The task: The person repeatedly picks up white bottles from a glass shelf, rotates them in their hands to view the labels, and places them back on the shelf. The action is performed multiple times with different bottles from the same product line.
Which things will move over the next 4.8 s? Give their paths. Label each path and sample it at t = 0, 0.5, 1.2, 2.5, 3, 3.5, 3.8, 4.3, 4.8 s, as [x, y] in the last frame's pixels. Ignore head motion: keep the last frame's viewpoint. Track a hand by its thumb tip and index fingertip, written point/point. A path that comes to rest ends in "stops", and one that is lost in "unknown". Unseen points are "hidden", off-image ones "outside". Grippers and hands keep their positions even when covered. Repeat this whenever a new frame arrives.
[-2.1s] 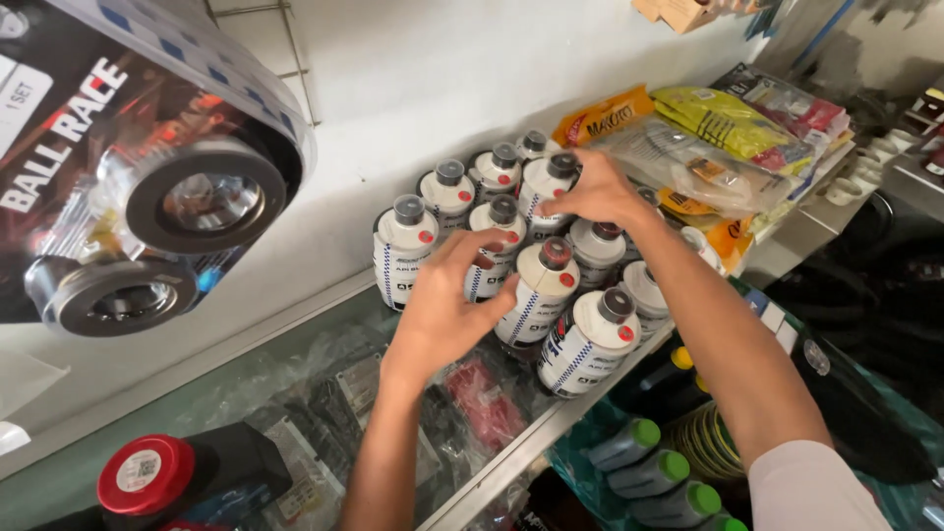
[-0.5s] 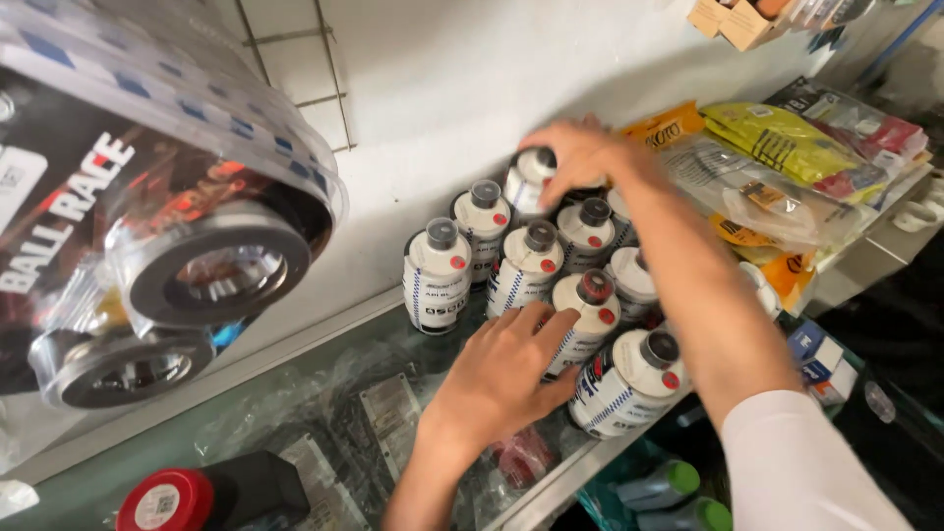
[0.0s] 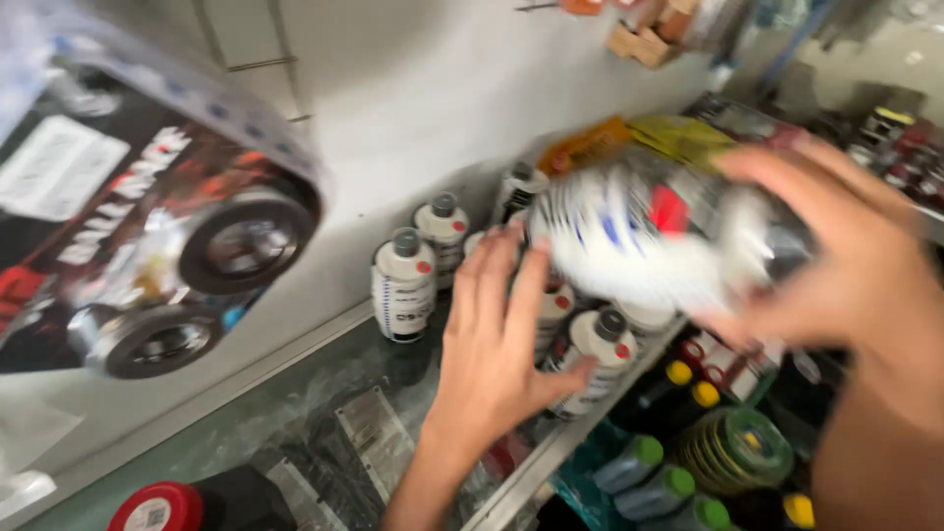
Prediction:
white oil bottle with grey cap: [656, 240] outside outside outside outside outside outside outside outside
left hand: [590, 360]/[550, 244] outside outside outside outside outside outside outside outside

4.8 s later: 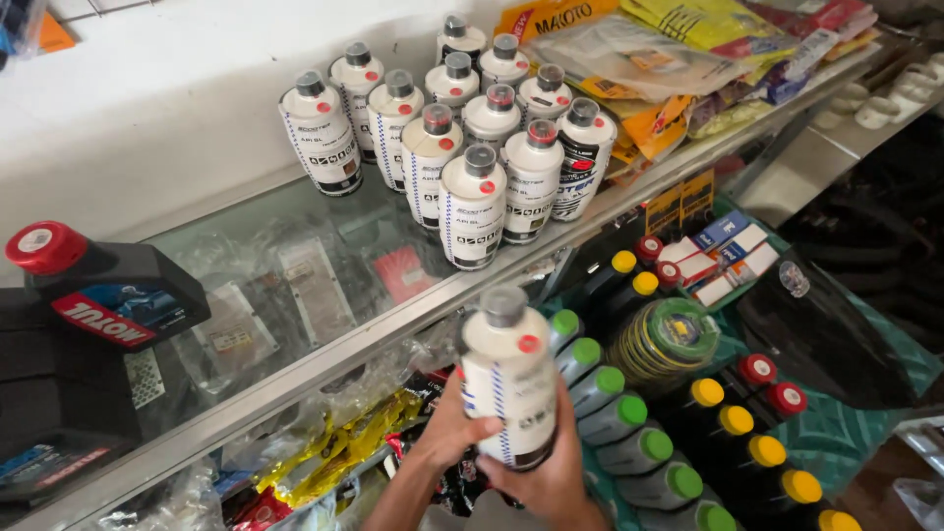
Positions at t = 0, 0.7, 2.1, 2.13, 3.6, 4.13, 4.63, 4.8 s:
white oil bottle with grey cap: [510, 383] [542, 360] [518, 373] [524, 374] [476, 374] [459, 381] [448, 404] [464, 386]
small dark grey cloth: hidden hidden hidden hidden [510, 461] [499, 464] [496, 425] [495, 412]
left hand: [498, 425]/[500, 357] [558, 419]/[523, 324] [511, 410]/[514, 359] [516, 414]/[517, 362] [477, 412]/[472, 353] [466, 421]/[457, 358] [428, 434]/[452, 374] [449, 427]/[447, 351]
right hand: [483, 471]/[542, 376] [538, 419]/[597, 318] [538, 438]/[562, 341] [547, 420]/[569, 326] [490, 499]/[521, 401] [477, 506]/[505, 403] [450, 501]/[489, 380] [460, 483]/[515, 379]

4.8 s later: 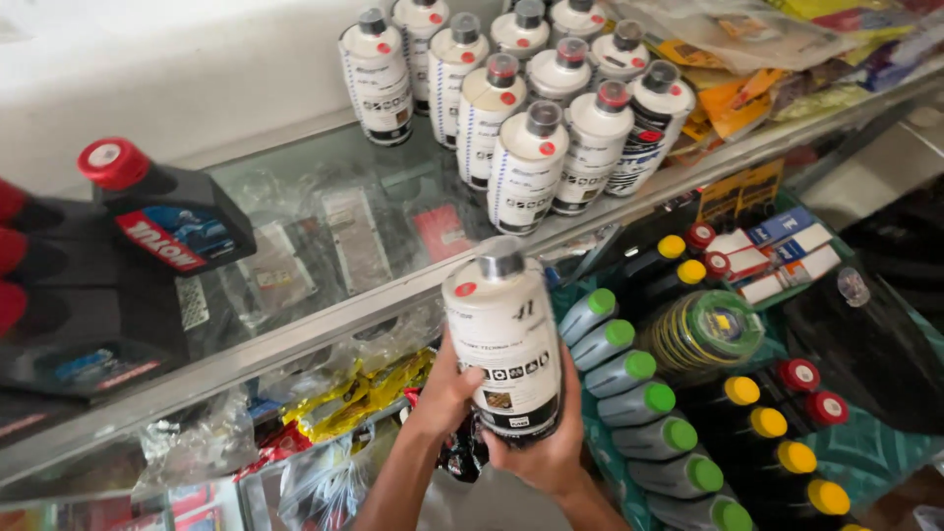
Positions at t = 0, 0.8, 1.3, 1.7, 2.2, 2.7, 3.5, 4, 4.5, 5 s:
white oil bottle with grey cap: [504, 347] [503, 372] [546, 393] [489, 340] [528, 373] [551, 420] [597, 337] [540, 291] [479, 196] [405, 64]
small dark grey cloth: [532, 377] [535, 321] [577, 283] [546, 439] [579, 408] [497, 352] [633, 325] [610, 294] [492, 160] [469, 78]
left hand: [486, 384]/[489, 311] [480, 391]/[508, 334] [493, 406]/[546, 362] [470, 377]/[492, 330] [535, 421]/[519, 306] [529, 452]/[546, 367] [604, 390]/[568, 298] [557, 344]/[520, 249] [492, 267]/[438, 185] [453, 149]/[383, 65]
right hand: [489, 439]/[557, 348] [550, 466]/[554, 368] [597, 383]/[569, 281] [603, 428]/[540, 376] [583, 444]/[580, 366] [591, 378]/[519, 355] [615, 342]/[624, 312] [580, 344]/[582, 247] [464, 265]/[508, 150] [408, 133]/[444, 10]

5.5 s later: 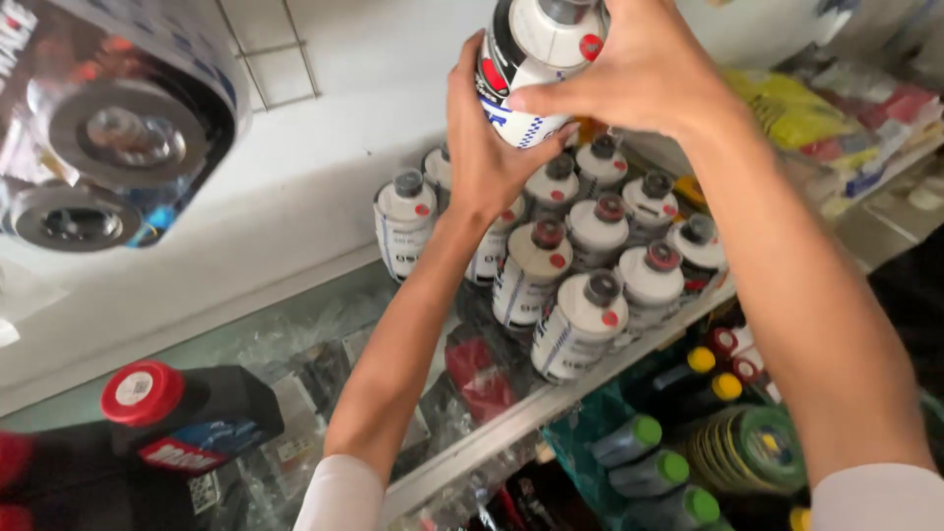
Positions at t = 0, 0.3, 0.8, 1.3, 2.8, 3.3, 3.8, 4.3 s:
white oil bottle with grey cap: [537, 66] [532, 52] [504, 127] [498, 151] [517, 168] stops
white oil bottle with grey cap: [698, 257] [698, 257] [698, 257] [698, 257] [698, 257] [698, 257] [668, 271] [737, 304]
left hand: [572, 131]/[478, 34] [561, 114]/[485, 27] [424, 279]/[340, 224] [467, 472]/[420, 425] unknown
right hand: [532, 108]/[537, 22] [523, 72]/[547, 10] [498, 133]/[503, 95] [493, 165]/[509, 133] [701, 257]/[714, 223] [657, 323]/[678, 252] [666, 296]/[699, 228] [741, 322]/[798, 273]

